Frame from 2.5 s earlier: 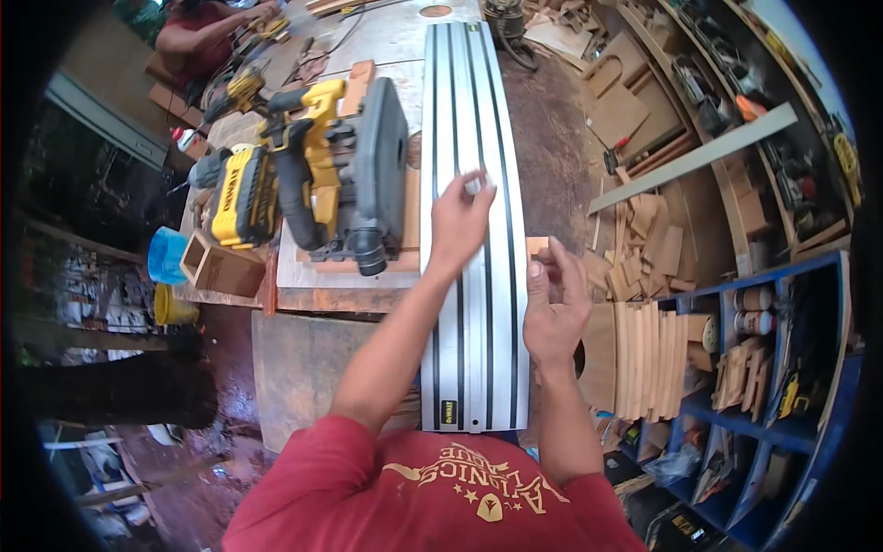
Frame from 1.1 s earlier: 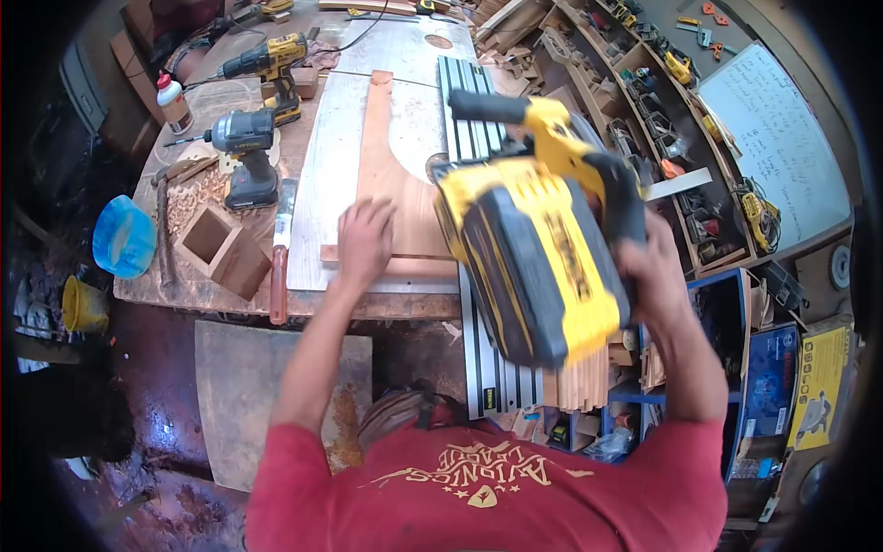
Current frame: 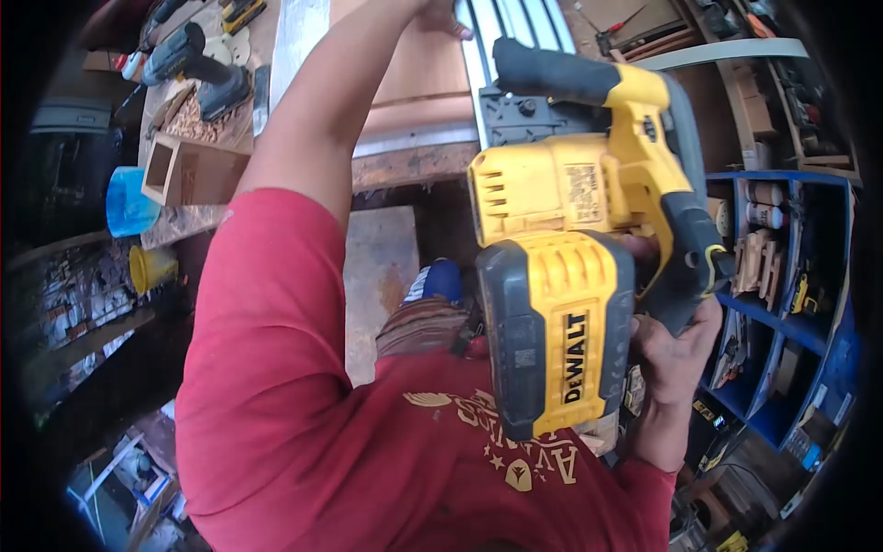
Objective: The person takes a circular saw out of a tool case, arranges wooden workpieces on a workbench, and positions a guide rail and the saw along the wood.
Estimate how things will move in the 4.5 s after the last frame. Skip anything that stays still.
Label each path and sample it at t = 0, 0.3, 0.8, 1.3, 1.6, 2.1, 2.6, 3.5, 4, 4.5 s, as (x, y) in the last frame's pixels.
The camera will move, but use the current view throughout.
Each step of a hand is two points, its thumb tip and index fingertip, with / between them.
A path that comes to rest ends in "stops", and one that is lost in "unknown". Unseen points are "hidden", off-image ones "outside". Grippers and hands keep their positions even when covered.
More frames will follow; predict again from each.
yellow and black DeWalt circular saw: (586, 228) (595, 224) (589, 212) (578, 182) (583, 171) (575, 165) (577, 111) (651, 88) (602, 60) (577, 49)
aluminium guide rail with black stripes: (521, 34) (521, 34) (521, 34) (521, 34) (521, 34) (521, 34) (521, 34) outside outside outside
left hand: (458, 39)/outside (459, 40)/outside (464, 37)/outside (459, 37)/outside (459, 36)/outside (460, 40)/outside (461, 37)/outside (589, 15)/(598, 27) (599, 22)/(600, 28) (588, 30)/(585, 34)
right hand: (635, 316)/(649, 244) (641, 307)/(656, 241) (636, 307)/(643, 235) (723, 272)/(654, 212) (754, 252)/(643, 237) (747, 217)/(638, 202) (725, 127)/(628, 154) (715, 87)/(629, 81) (687, 89)/(624, 103) (705, 77)/(629, 95)

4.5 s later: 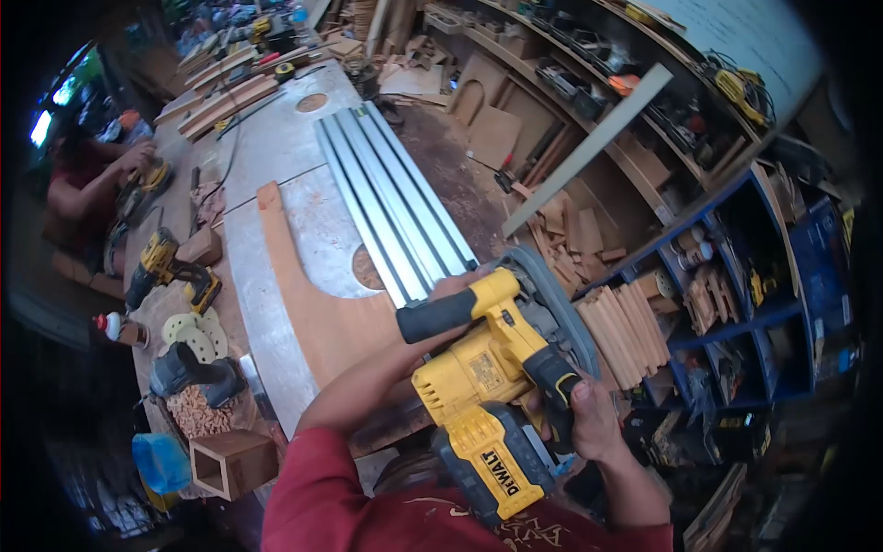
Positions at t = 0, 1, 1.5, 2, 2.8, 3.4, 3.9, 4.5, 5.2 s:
yellow and black DeWalt circular saw: (494, 373) (526, 375) (510, 375) (503, 399) (535, 443) (525, 422) (521, 404) (485, 352) (402, 381)
aluminium guide rail with black stripes: (414, 235) (395, 219) (465, 267) stops
left hand: (495, 284)/(492, 276) (478, 309)/(478, 293) (443, 282)/(431, 250) (396, 297)/(370, 242) (392, 301)/(370, 239) (390, 301)/(371, 237) (391, 302)/(370, 239) (382, 294)/(372, 237) (365, 330)/(337, 308)
right hand: (578, 381)/(537, 376) (577, 383)/(546, 381) (572, 381)/(537, 378) (592, 393)/(546, 412) (617, 452)/(572, 455) (586, 423)/(551, 431) (568, 403)/(537, 418) (519, 354)/(506, 353) (489, 392)/(481, 367)

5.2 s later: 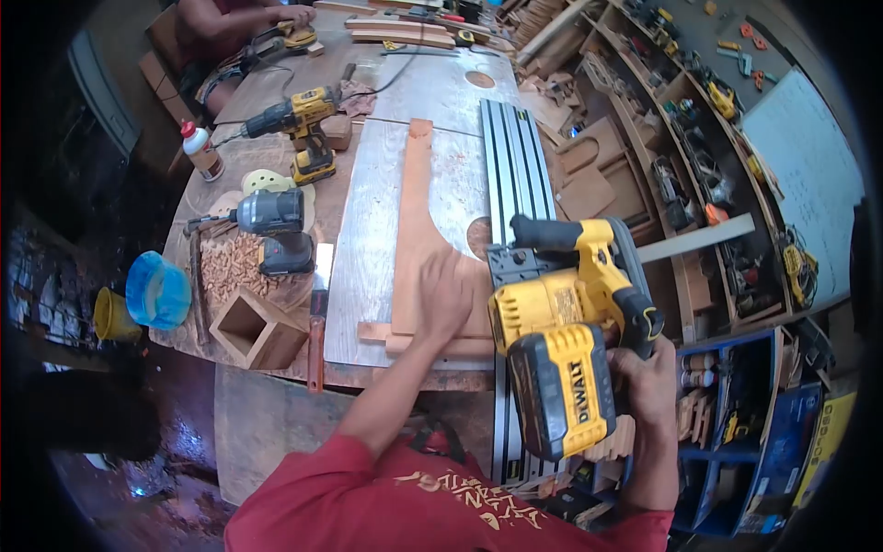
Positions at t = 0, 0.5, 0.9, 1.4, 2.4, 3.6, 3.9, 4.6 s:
yellow and black DeWalt circular saw: (568, 320) (461, 220) (435, 154) (422, 75) hidden (422, 59) stops
worn grey square board: (276, 421) (276, 421) (276, 421) (276, 421) (276, 421) (276, 446) (262, 438) (155, 383)
left hand: (470, 283)/(458, 253) (427, 367)/(406, 333) (427, 364)/(411, 334) (427, 360)/(414, 338) (385, 397)/(370, 375) (297, 511)/(304, 522) (265, 509)/(271, 513) (263, 440)/(223, 423)
right hand: (611, 353)/(609, 337) (484, 223)/(483, 215) (447, 141)/(450, 144) (434, 51)/(441, 54) (477, 295)/(484, 255) (340, 423)/(360, 412) (332, 429)/(343, 413) (266, 469)/(263, 457)

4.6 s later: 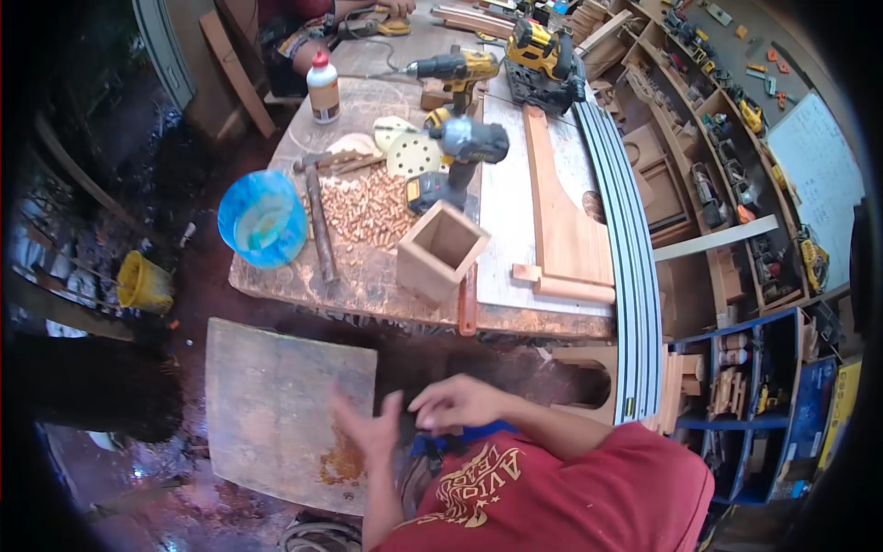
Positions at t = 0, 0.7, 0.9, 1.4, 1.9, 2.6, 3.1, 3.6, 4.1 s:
hollow square wooden box: (441, 251) (381, 225) (344, 155) (349, 110) (336, 156) (366, 221) (359, 204) (312, 128) (275, 94)
grey and black impact driver: (458, 159) (457, 162) (484, 142) (492, 127) (550, 77) (383, 40) (377, 58) (400, 58) (400, 58)
left hand: (395, 397)/(336, 382) (422, 258)/(340, 219) (378, 164)/(305, 147) (378, 119)/(318, 110) (370, 166)/(294, 144) (380, 231)/(314, 204) (370, 211)/(307, 188) (346, 120)/(280, 102) (282, 99)/(254, 79)
right hand: (428, 422)/(414, 410) (449, 176)/(449, 164) (469, 152)/(476, 144) (474, 129)/(497, 130) (524, 73)/(536, 69) (371, 45)/(379, 40) (376, 61)/(376, 58) (433, 62)/(427, 57) (509, 160)/(518, 156)

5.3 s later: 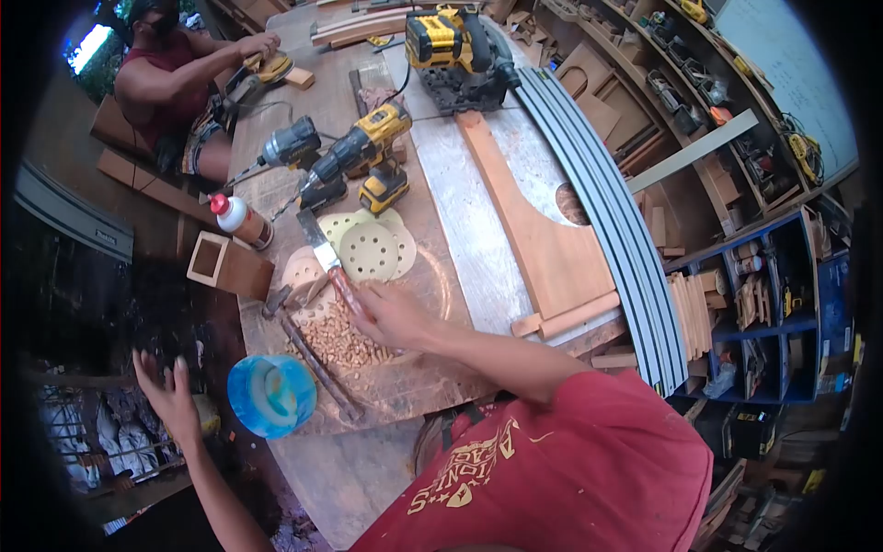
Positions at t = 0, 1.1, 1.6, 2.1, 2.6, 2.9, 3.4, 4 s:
yellow and black DeWalt circular saw: (459, 58) (460, 70) (449, 56) (527, 121) (495, 307) (426, 309) (412, 320) (447, 302)
aluminium guide rail with black stripes: (613, 214) (613, 214) (613, 214) (613, 214) (613, 214) (613, 214) (613, 214) (623, 243)
left hand: (175, 363)/(137, 350) (474, 304)/(446, 282) (466, 258)/(432, 243) (451, 265)/(425, 246) (429, 386)/(433, 356) (431, 388)/(419, 364) (441, 401)/(428, 379) (551, 350)/(541, 341)
right hand: (359, 316)/(358, 294) (455, 34)/(456, 36) (458, 31)/(460, 35) (560, 95)/(549, 88) (539, 331)/(526, 289) (450, 360)/(449, 307) (479, 368)/(498, 312) (670, 285)/(666, 295)

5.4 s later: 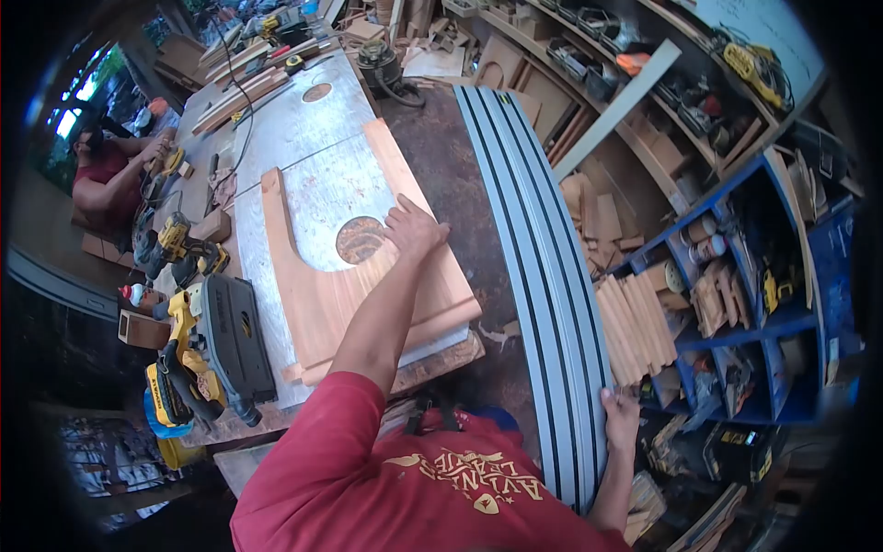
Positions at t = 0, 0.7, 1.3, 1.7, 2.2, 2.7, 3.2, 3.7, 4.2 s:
aluminium guide rail with black stripes: (549, 283) (573, 258) (549, 261) (459, 267) (424, 308) (417, 305) (414, 292) (411, 288) (405, 271)
wooden panel with U-shaped cutout: (362, 297) (334, 277) (378, 319) (366, 316) (353, 333) stops
left hand: (445, 227)/(396, 196) (210, 173)/(268, 146) (278, 279)/(284, 280) (300, 244)/(284, 238) (376, 239)/(368, 237) (364, 243)/(363, 232) (366, 244)/(367, 237) stops
right hand: (606, 389)/(603, 409) (639, 344)/(646, 363) (618, 337)/(626, 356) (522, 326)/(531, 329) (496, 365)/(506, 348) (489, 354)/(498, 330) (484, 346)/(492, 330) stops

